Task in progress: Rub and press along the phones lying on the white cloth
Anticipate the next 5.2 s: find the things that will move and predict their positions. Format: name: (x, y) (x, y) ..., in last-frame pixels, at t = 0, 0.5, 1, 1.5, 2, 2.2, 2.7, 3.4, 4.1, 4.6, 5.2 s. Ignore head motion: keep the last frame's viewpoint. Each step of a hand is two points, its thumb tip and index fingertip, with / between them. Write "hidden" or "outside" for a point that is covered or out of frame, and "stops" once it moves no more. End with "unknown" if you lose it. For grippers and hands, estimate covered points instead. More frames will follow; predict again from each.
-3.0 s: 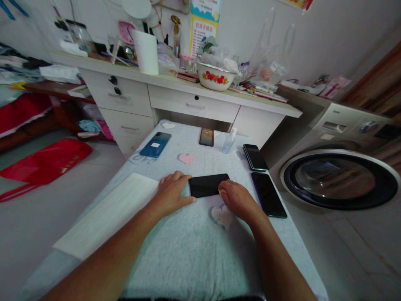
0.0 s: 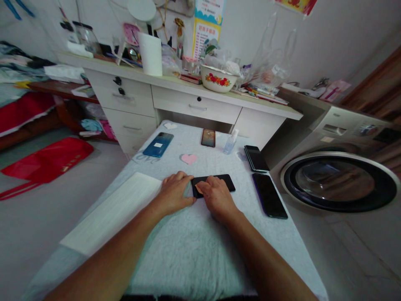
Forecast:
small orange wiping cloth: (199, 188) (200, 188) (200, 186) (219, 179) (221, 181) (215, 182) (199, 191) (210, 188) (201, 189) (200, 191) (211, 186)
right hand: (201, 188)/(198, 188) (201, 189)/(199, 190) (203, 187)/(198, 186) (220, 179)/(217, 179) (222, 180)/(220, 182) (216, 183)/(213, 183) (202, 192)/(199, 193) (212, 187)/(209, 187) (205, 192)/(202, 194) (203, 192)/(199, 192) (214, 187)/(209, 187)

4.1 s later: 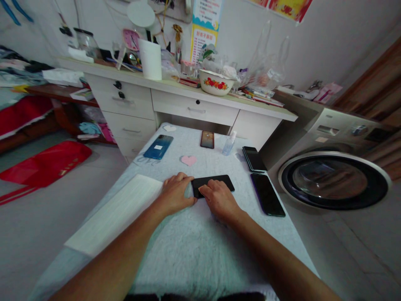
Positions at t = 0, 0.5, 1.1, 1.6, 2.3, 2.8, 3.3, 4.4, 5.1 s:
small orange wiping cloth: (201, 190) (200, 192) (211, 187) (211, 185) (197, 194) (209, 188) (205, 189) (214, 191) (223, 187)
right hand: (205, 193)/(202, 194) (204, 193)/(200, 193) (213, 188)/(209, 188) (213, 187)/(210, 189) (201, 196)/(197, 197) (211, 190)/(207, 190) (208, 191)/(206, 193) (218, 191)/(213, 194) (226, 186)/(223, 189)

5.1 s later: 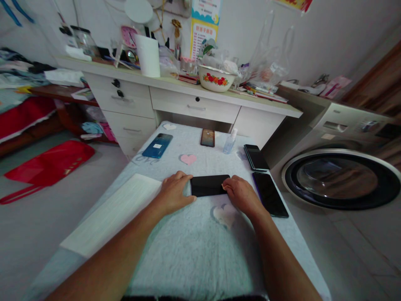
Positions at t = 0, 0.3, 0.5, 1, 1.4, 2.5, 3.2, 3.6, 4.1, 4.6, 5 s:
small orange wiping cloth: (224, 186) (223, 184) (222, 182) (221, 178) (222, 178) (229, 186) (227, 182) (224, 178) (223, 177) (218, 176) (212, 177)
right hand: (226, 186)/(223, 189) (226, 183)/(222, 186) (225, 181)/(221, 182) (223, 177)/(220, 178) (223, 177)/(220, 178) (232, 186)/(227, 189) (229, 180)/(226, 184) (226, 178)/(223, 180) (224, 176)/(223, 181) (219, 175)/(219, 180) (213, 177)/(213, 181)

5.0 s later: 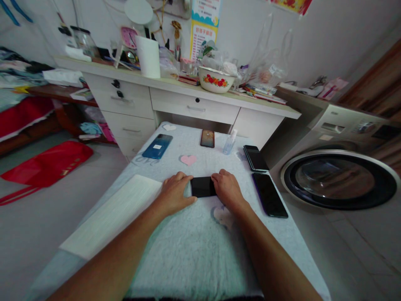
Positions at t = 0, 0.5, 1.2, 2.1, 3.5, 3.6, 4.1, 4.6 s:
small orange wiping cloth: (212, 178) (222, 178) (226, 177) (211, 179) (202, 179) (202, 179) (196, 180) (206, 180)
right hand: (213, 178)/(213, 182) (223, 176)/(222, 180) (228, 176)/(227, 181) (211, 178)/(212, 183) (203, 179)/(204, 184) (203, 178)/(203, 184) (197, 181)/(197, 184) (208, 179)/(207, 184)

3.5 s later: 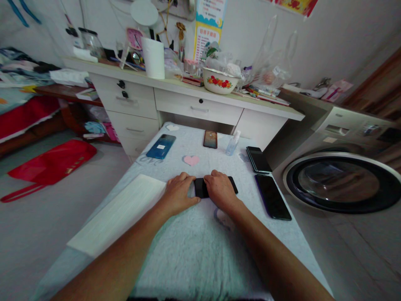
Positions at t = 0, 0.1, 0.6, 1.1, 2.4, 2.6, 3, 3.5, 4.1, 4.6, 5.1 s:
small orange wiping cloth: (206, 180) (205, 180) (199, 181) (210, 180) hidden hidden hidden hidden (195, 195) stops
right hand: (207, 180)/(208, 184) (206, 179)/(207, 184) (201, 182)/(200, 184) (211, 180)/(210, 184) (196, 184)/(194, 182) (196, 186)/(194, 187) (196, 185)/(194, 184) (196, 186)/(194, 185) (197, 195)/(198, 199) (200, 202)/(198, 206) (196, 198)/(197, 202)

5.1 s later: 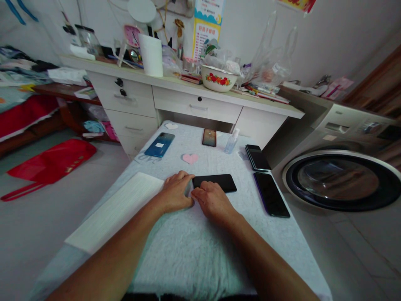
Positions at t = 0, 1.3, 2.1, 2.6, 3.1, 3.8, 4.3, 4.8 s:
small orange wiping cloth: (194, 196) (196, 200) (196, 199) (199, 198) stops
right hand: (194, 196)/(195, 200) (196, 199)/(196, 203) (196, 199)/(196, 203) (200, 199)/(198, 201) (200, 197)/(198, 199) (200, 197)/(198, 199) (205, 195)/(201, 197) (200, 197)/(199, 199)

